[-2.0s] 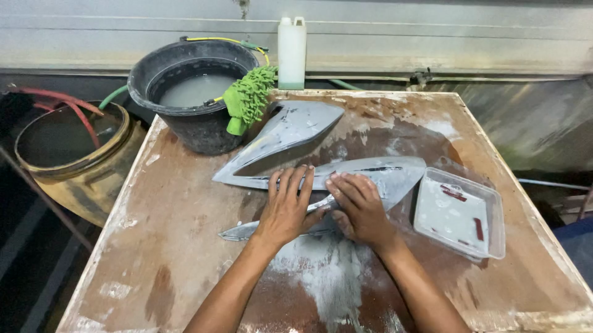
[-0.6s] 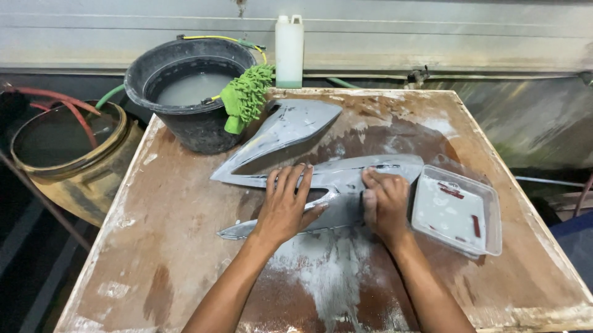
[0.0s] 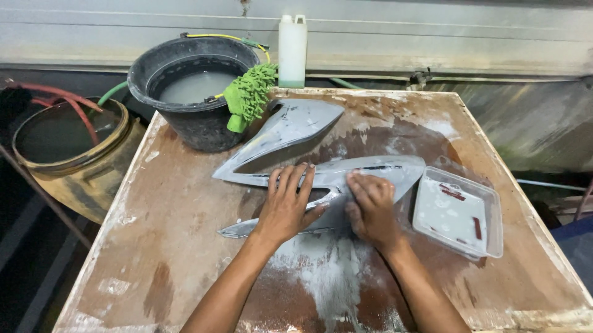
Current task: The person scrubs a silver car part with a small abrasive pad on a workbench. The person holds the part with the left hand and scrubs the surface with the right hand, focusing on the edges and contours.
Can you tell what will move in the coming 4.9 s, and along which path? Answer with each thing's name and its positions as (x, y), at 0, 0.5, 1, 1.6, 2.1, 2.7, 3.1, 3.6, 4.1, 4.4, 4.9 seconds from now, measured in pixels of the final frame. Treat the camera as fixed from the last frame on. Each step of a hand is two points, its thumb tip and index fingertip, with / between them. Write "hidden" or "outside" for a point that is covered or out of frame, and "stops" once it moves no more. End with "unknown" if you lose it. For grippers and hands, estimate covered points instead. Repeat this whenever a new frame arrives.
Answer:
small dark red abrasive pad: (355, 173) (333, 178) (338, 178) (342, 183) (341, 186) (343, 188) (350, 191) (351, 186) (345, 186) (345, 185) (340, 184)
right hand: (346, 201)/(344, 176) (328, 210)/(322, 184) (345, 204)/(332, 183) (337, 202)/(329, 184) (335, 198)/(329, 187) (335, 197)/(330, 188) (343, 192)/(344, 187) (333, 185)/(340, 187) (331, 184)/(336, 188) stops

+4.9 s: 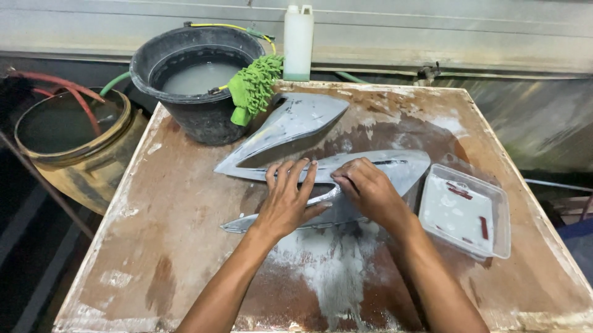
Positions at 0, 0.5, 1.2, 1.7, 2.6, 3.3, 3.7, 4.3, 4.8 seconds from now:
small dark red abrasive pad: (346, 179) (339, 181) (344, 179) (338, 178) (332, 179) (345, 179) (339, 179) (337, 179) (330, 179)
right hand: (334, 178)/(341, 182) (333, 177)/(337, 181) (341, 176)/(345, 181) (333, 177)/(337, 179) (330, 179)/(331, 180) (343, 178)/(344, 178) (339, 178)/(339, 178) (334, 177)/(339, 179) (325, 179)/(328, 181)

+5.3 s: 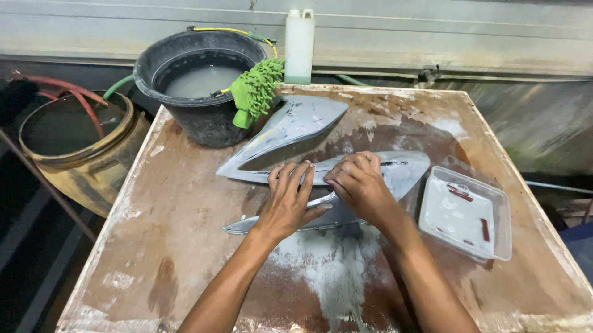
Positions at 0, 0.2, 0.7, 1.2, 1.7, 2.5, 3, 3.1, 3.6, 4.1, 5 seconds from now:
small dark red abrasive pad: (328, 180) (347, 180) (346, 180) (339, 180) (336, 180) (361, 171) (360, 172) (358, 174) (351, 181) (358, 184) (338, 179)
right hand: (327, 181)/(328, 181) (344, 179)/(348, 181) (344, 180)/(344, 180) (337, 180)/(338, 179) (334, 179)/(335, 180) (361, 173)/(361, 172) (364, 177)/(361, 169) (363, 179)/(365, 175) (341, 180)/(339, 178) (352, 185)/(350, 182) (337, 177)/(341, 182)

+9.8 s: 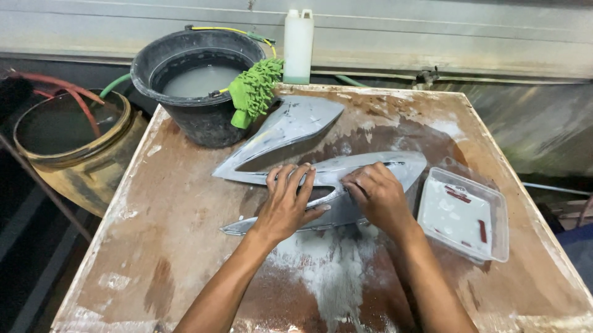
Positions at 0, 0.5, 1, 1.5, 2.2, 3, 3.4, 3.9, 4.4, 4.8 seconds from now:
small dark red abrasive pad: (346, 182) (339, 180) (371, 181) (363, 177) (340, 171) (352, 168) (353, 170) (349, 171) (353, 170) (360, 167)
left hand: (323, 204)/(315, 169) (325, 204)/(315, 168) (323, 205)/(315, 168) (325, 204)/(315, 168) (325, 204)/(316, 168) (308, 184)/(312, 163) (304, 184)/(309, 163) (316, 186)/(309, 161) (308, 185)/(302, 162) (315, 191)/(299, 160)
right hand: (345, 182)/(347, 184) (336, 181)/(340, 183) (364, 188)/(368, 183) (369, 187)/(366, 182) (332, 211)/(334, 175) (335, 206)/(343, 169) (337, 204)/(344, 171) (329, 206)/(338, 173) (332, 201)/(343, 173) (339, 196)/(351, 168)

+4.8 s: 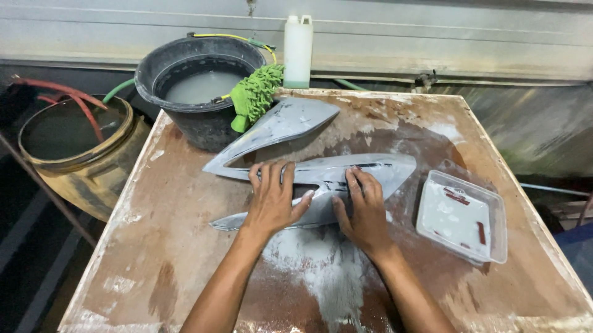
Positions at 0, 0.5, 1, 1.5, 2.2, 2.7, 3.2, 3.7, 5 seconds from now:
small dark red abrasive pad: (354, 168) (325, 176) (353, 166) (336, 179) (349, 174) (336, 181) (339, 178) (325, 186) (336, 178)
left hand: (310, 193)/(295, 163) (311, 199)/(301, 161) (314, 200)/(300, 162) (312, 197)/(299, 161) (310, 195)/(298, 160) (307, 203)/(301, 161) (318, 202)/(312, 161) (312, 209)/(306, 168) (313, 210)/(304, 163)
right hand: (334, 198)/(346, 170) (310, 216)/(314, 182) (345, 194)/(345, 165) (326, 213)/(329, 183) (337, 201)/(340, 174) (329, 209)/(329, 184) (341, 204)/(331, 181) (333, 207)/(319, 193) (342, 206)/(329, 183)

